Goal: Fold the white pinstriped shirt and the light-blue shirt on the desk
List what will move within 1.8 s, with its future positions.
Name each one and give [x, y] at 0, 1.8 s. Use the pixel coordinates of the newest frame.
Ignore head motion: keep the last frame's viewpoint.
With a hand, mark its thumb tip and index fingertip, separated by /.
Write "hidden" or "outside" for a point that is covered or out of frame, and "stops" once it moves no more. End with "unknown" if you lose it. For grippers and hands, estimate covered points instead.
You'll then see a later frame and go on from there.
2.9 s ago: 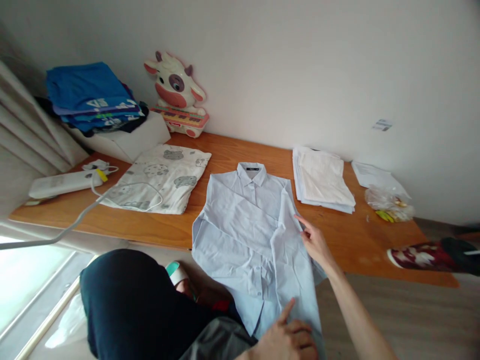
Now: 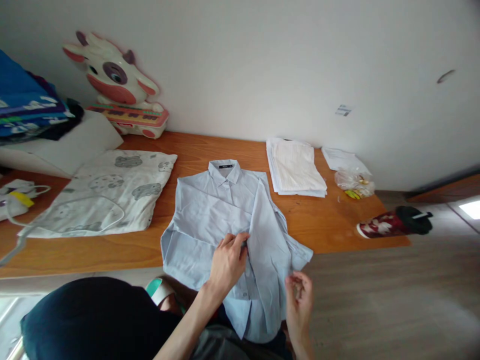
left hand: [243, 247]/[252, 235] [198, 238]/[205, 238]
right hand: [289, 281]/[294, 275] [297, 230]/[298, 224]

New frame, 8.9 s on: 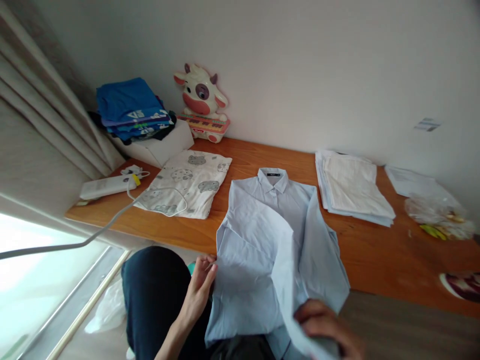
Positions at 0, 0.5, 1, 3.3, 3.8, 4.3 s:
light-blue button-up shirt: [275, 255] [275, 255] [275, 259] [262, 232] stops
left hand: [216, 265]/[216, 264] [230, 268]/[224, 278] [226, 275]/[226, 278] unknown
right hand: [300, 339]/[293, 327] outside [237, 224]/[230, 213] [236, 175]/[239, 165] [297, 190]/[298, 181] [330, 304]/[346, 291]

